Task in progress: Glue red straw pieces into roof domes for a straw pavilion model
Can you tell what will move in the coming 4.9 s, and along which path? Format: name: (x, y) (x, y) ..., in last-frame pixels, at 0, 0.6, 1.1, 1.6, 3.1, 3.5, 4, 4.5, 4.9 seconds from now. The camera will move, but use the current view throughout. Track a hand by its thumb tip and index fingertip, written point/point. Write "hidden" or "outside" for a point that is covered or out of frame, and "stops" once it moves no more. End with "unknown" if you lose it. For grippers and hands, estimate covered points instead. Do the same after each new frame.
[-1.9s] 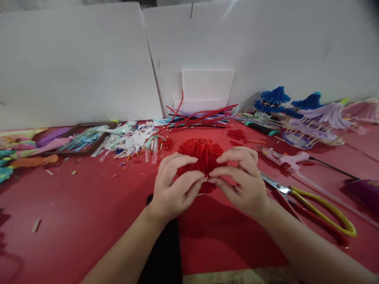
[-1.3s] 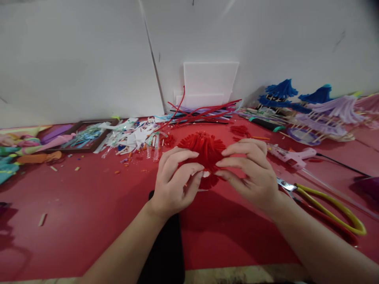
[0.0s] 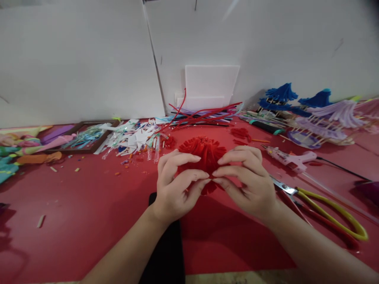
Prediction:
left hand: (204, 175)/(206, 176) (204, 175)/(205, 176) (202, 175)/(205, 175) (201, 175)/(204, 176) (200, 175)/(200, 176) (198, 176)/(202, 179) (197, 180)/(201, 181) (200, 179)/(204, 176) (201, 176)/(204, 175)

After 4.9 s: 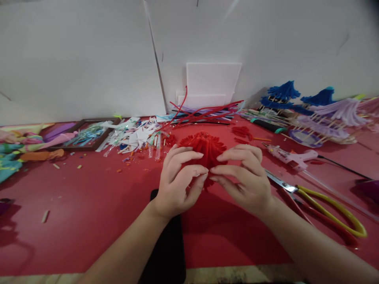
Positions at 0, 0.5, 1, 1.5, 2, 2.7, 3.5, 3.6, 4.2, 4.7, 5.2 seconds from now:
red-roofed pavilion model: (203, 156) (205, 157) (205, 157) (205, 156) (206, 156) stops

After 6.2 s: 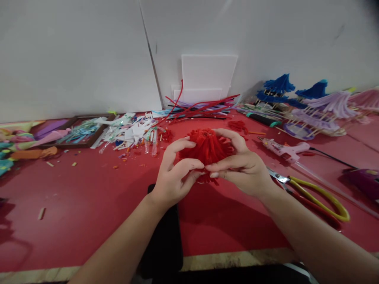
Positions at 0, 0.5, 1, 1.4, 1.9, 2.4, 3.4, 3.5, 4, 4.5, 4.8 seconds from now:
red-roofed pavilion model: (208, 153) (203, 153) (202, 154) (202, 153) (199, 153) (198, 153) (207, 163) (209, 163) (212, 165) stops
left hand: (200, 167)/(202, 167) (206, 172)/(202, 168) (199, 167)/(203, 168) (203, 173)/(201, 170) (197, 170)/(195, 165) (211, 175)/(178, 135) (203, 181)/(193, 137) (202, 180)/(192, 137) (206, 182)/(194, 136) (204, 181)/(196, 144) (206, 181)/(201, 145)
right hand: (209, 173)/(207, 168) (215, 171)/(211, 165) (211, 173)/(206, 164) (215, 166)/(212, 165) (211, 174)/(208, 164) (213, 166)/(209, 166) (212, 195)/(204, 172) (211, 197)/(202, 175) (258, 147)/(248, 129) (226, 191)/(216, 146) (223, 182)/(214, 166)

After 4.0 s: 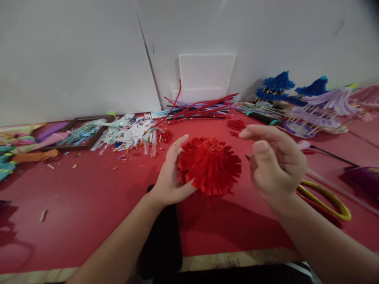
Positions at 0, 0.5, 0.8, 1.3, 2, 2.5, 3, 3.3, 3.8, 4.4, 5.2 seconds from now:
red-roofed pavilion model: (210, 166) (210, 168) (209, 169) (197, 156) (199, 159) (189, 158) (183, 151) (187, 154) (189, 134) (159, 123) (181, 132)
long red pipe cleaner: hidden hidden hidden hidden hidden hidden (199, 135) (221, 165) (224, 166) (228, 175) hidden
left hand: (205, 183)/(191, 137) (203, 182)/(194, 146) (204, 182)/(198, 147) (197, 170)/(178, 138) (198, 174)/(177, 140) (178, 149)/(162, 137) (172, 144)/(163, 143) (176, 147)/(162, 138) (166, 143)/(157, 133) (173, 145)/(159, 138) (173, 162)/(180, 149)
right hand: (255, 148)/(244, 129) (223, 193)/(213, 148) (220, 183)/(211, 168) (206, 102)/(204, 102) (185, 118)/(184, 113) (188, 112)/(188, 106) (192, 124)/(193, 124) (195, 138)/(199, 141) (195, 127)/(200, 131) (188, 121)/(183, 116) (198, 153)/(202, 148)

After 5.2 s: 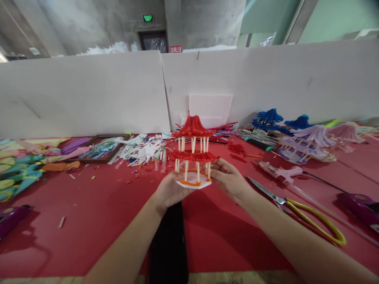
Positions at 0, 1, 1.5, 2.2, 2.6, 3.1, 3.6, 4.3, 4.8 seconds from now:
red-roofed pavilion model: (194, 152) (200, 151) (196, 162) (203, 171) (207, 173) stops
long red pipe cleaner: hidden (235, 197) (233, 197) (226, 123) (209, 106) (210, 117) (209, 124) (211, 155) (211, 155)
left hand: (186, 176)/(191, 167) (197, 171)/(193, 163) (200, 178)/(173, 153) (205, 189)/(189, 159) (195, 186)/(166, 148) (186, 128)/(186, 117) (184, 128)/(181, 137) (201, 151)/(199, 158) (202, 155)/(199, 160)
right hand: (207, 171)/(209, 167) (209, 167)/(209, 164) (209, 174)/(205, 172) (242, 144)/(236, 142) (239, 115)/(239, 119) (235, 120)/(237, 127) (230, 124)/(231, 130) (222, 153)/(223, 158) (220, 154)/(219, 155)

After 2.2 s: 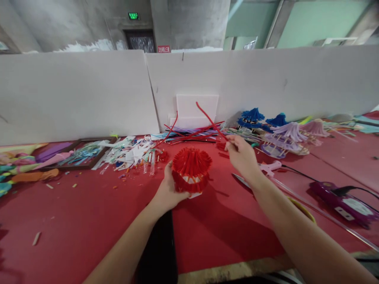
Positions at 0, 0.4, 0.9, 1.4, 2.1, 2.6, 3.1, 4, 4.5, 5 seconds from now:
red-roofed pavilion model: (191, 171) (195, 173) (195, 173) (195, 173) (195, 173) (195, 173) (195, 173) (195, 173) (195, 173) (197, 176)
long red pipe cleaner: (212, 123) (193, 107) (194, 118) (193, 125) (197, 155) (197, 155) (195, 154) (195, 154) (198, 152) (200, 155)
left hand: (194, 190)/(177, 160) (182, 187)/(153, 151) (170, 130)/(170, 119) (168, 130)/(167, 138) (187, 152)/(186, 159) (189, 156)/(185, 161) (187, 152)/(187, 157) (189, 153)/(189, 157) (192, 150)/(195, 148) (199, 163)/(193, 146)
right hand: (227, 143)/(223, 141) (221, 116)/(222, 120) (217, 121)/(219, 127) (213, 125)/(215, 130) (207, 153)/(209, 158) (205, 154)/(205, 155) (203, 155)/(198, 156) (202, 157)/(202, 160) (203, 159)/(205, 161) (203, 160)/(205, 162)

